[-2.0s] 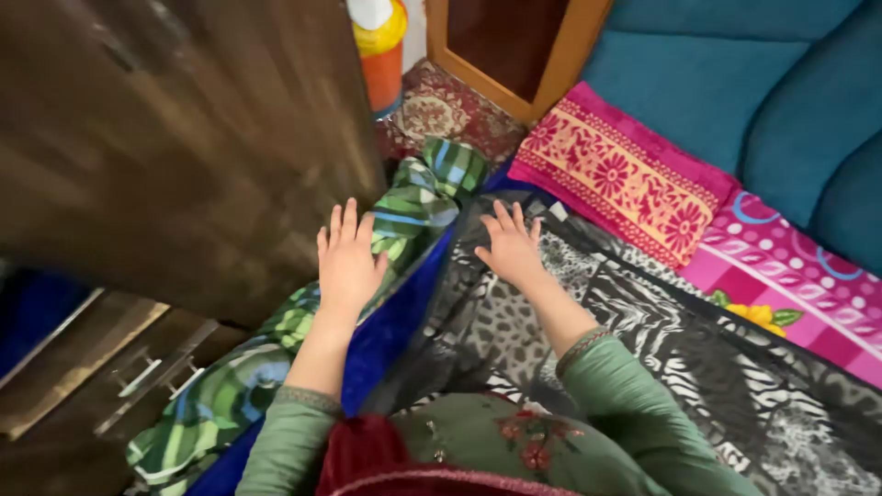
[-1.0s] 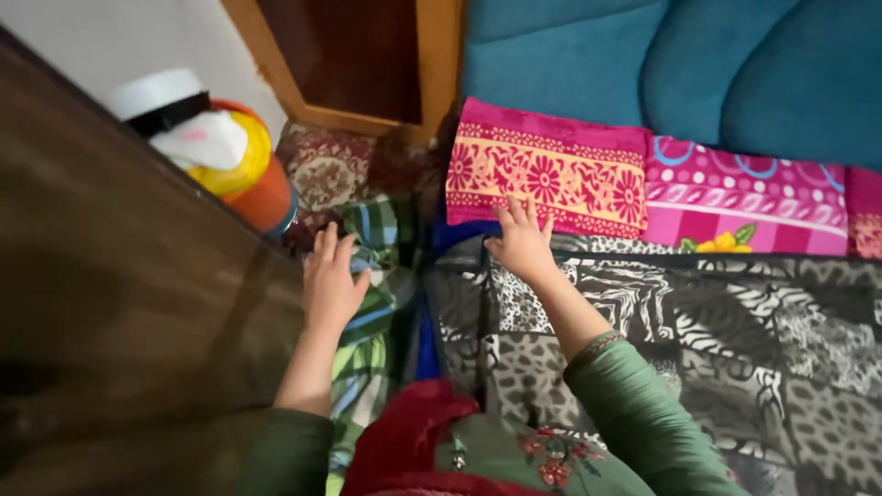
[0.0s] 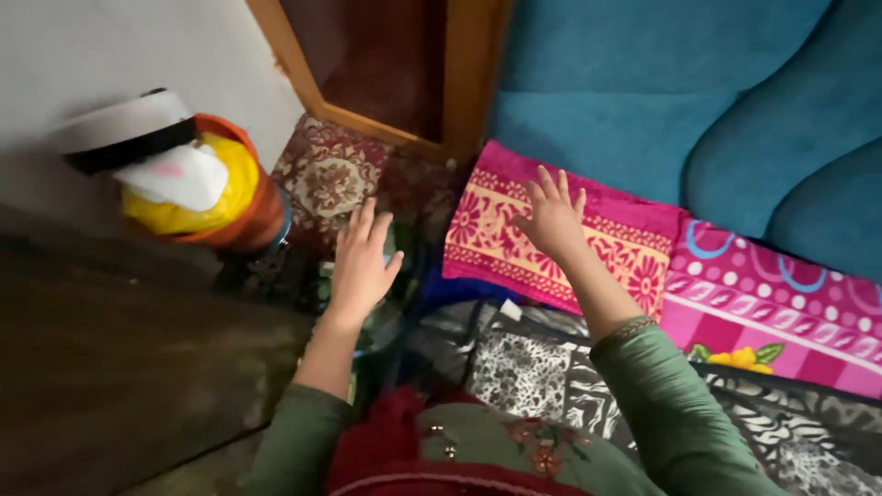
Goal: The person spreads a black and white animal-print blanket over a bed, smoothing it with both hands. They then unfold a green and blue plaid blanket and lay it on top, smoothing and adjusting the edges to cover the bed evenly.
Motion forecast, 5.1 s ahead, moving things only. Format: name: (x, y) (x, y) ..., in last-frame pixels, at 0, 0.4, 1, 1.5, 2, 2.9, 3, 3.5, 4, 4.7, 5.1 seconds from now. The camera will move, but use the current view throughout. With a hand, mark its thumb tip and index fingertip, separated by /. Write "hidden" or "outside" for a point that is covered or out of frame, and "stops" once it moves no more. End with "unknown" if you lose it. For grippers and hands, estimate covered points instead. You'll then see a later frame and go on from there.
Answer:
black and white animal-print blanket: (565, 386) (565, 386) (565, 386) (565, 386) (565, 386) outside (561, 490) (572, 418) (596, 422) (506, 437) (495, 435)
left hand: (399, 254)/(389, 215) (461, 194)/(459, 155) (510, 105)/(535, 75) (538, 92)/(574, 73) (559, 214)/(600, 218) (520, 288)/(541, 307) (517, 282)/(536, 300) (493, 270)/(490, 277) (539, 231)/(532, 245) (456, 246)/(452, 244) (496, 270)/(520, 280)
right hand: (515, 220)/(526, 185) (529, 208)/(541, 171) (540, 162)/(565, 140) (546, 141)/(578, 133) (567, 268)/(594, 280) (452, 330)/(469, 355) (455, 324)/(471, 351) (471, 268)/(480, 283) (425, 405)/(444, 409) (390, 330)/(404, 337) (391, 412)/(372, 438)

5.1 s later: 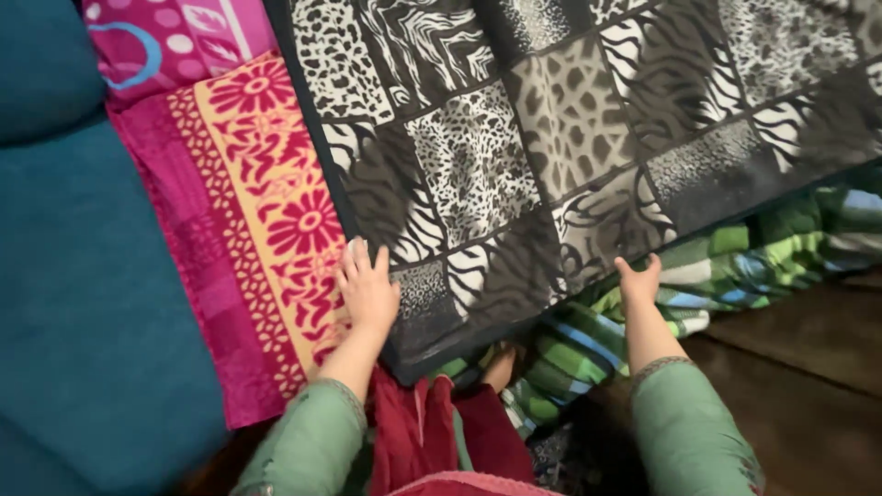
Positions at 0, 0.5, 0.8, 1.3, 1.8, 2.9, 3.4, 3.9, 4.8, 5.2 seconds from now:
black and white animal-print blanket: (565, 138) (554, 148) (538, 150) (569, 126) (631, 85) outside outside (457, 21) (395, 45) (445, 49)
left hand: (395, 287)/(383, 250) (400, 258)/(375, 225) (401, 261)/(373, 227) (417, 338)/(407, 307) (433, 403)/(416, 370) (306, 27)/outside outside (229, 65)/(199, 28) (166, 131)/(138, 103) outside
right hand: (615, 257)/(652, 254) (652, 221)/(650, 234) (697, 258)/(710, 279) (691, 267)/(692, 271) (668, 288)/(702, 294) outside outside outside outside (541, 2)/outside

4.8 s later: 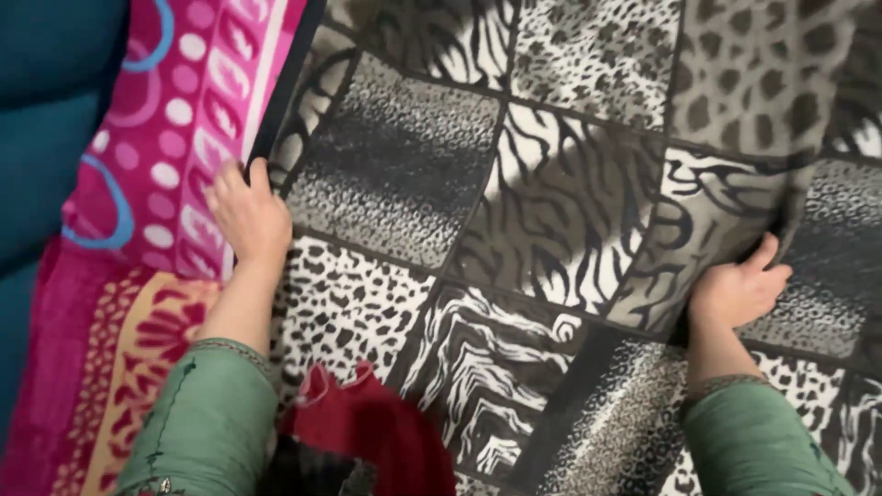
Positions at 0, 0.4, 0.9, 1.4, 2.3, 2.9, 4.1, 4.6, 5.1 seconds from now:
black and white animal-print blanket: (551, 234) (597, 217) (619, 145) (611, 114) outside outside outside (604, 67) outside
left hand: (270, 197)/(259, 162) (368, 63)/(362, 33) (338, 9)/outside (327, 30)/outside (321, 38)/(311, 3) outside outside outside outside
right hand: (751, 260)/(775, 238) (738, 278)/(772, 249) (741, 267)/(771, 239) (762, 92)/(759, 63) outside outside outside outside outside

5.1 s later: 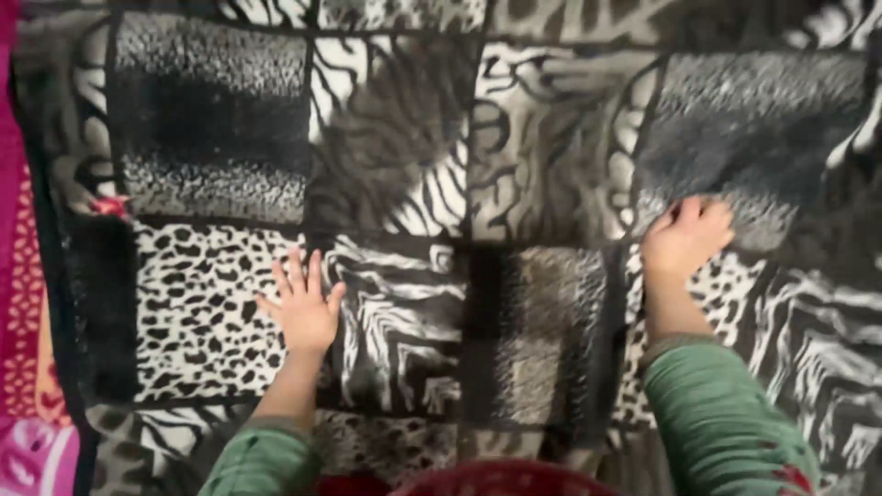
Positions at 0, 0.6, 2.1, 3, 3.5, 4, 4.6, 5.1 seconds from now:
black and white animal-print blanket: (469, 234) (572, 223) (749, 391) stops
left hand: (343, 284)/(316, 252) (567, 169)/(567, 117) (566, 324)/(581, 280) outside unknown
right hand: (673, 210)/(682, 210) (650, 229)/(665, 223) (590, 437)/(604, 425) outside outside outside outside outside

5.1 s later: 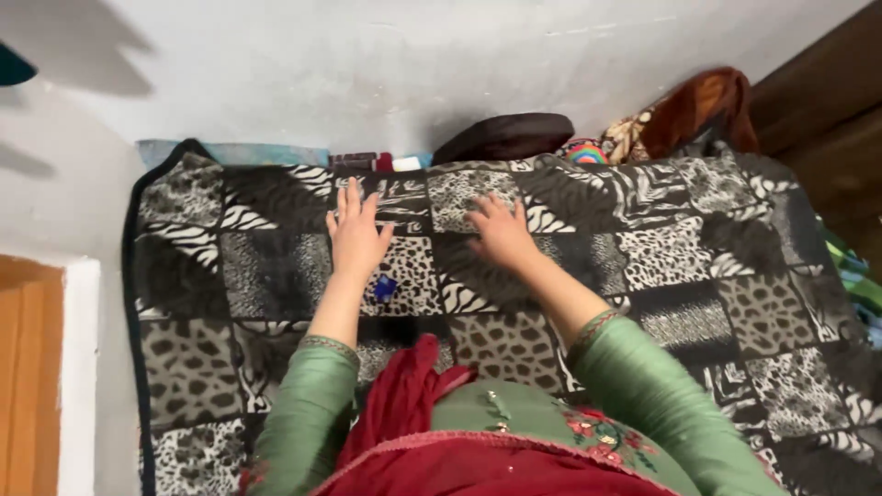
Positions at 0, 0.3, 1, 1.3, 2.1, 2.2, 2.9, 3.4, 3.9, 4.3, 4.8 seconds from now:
left hand: (390, 230)/(374, 197) (346, 245)/(326, 216) (339, 245)/(307, 230) (331, 206)/(293, 190) (172, 249)/(139, 238) (177, 251)/(145, 240) (90, 260)/(55, 275) outside outside (65, 353)/(54, 387) (96, 348)/(95, 379)
right hand: (471, 246)/(467, 219) (421, 227)/(415, 202) (385, 217)/(364, 203) (366, 173)/(340, 159) (220, 211)/(192, 201) (218, 215)/(188, 205) (73, 217)/(40, 226) outside outside (21, 311)/(10, 339) (37, 298)/(40, 340)

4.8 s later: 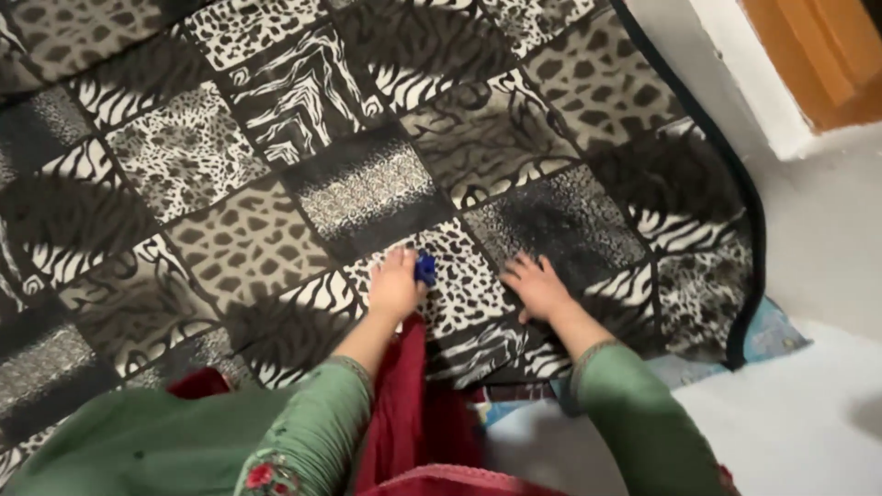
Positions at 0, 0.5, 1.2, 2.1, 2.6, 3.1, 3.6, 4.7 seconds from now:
black and white animal-print blanket: (345, 193) (407, 184) (403, 213) (465, 391) (523, 436) (459, 408) (369, 424) (134, 495)
left hand: (422, 285)/(411, 251) (486, 303)/(483, 278) (469, 334)/(462, 315) outside outside outside outside outside
right hand: (524, 323)/(504, 277) (536, 314)/(509, 276) (528, 309)/(529, 295) (683, 482)/(696, 467) (812, 458)/(791, 415) (802, 466)/(805, 453) (484, 474)/(491, 455) outside/(337, 486)

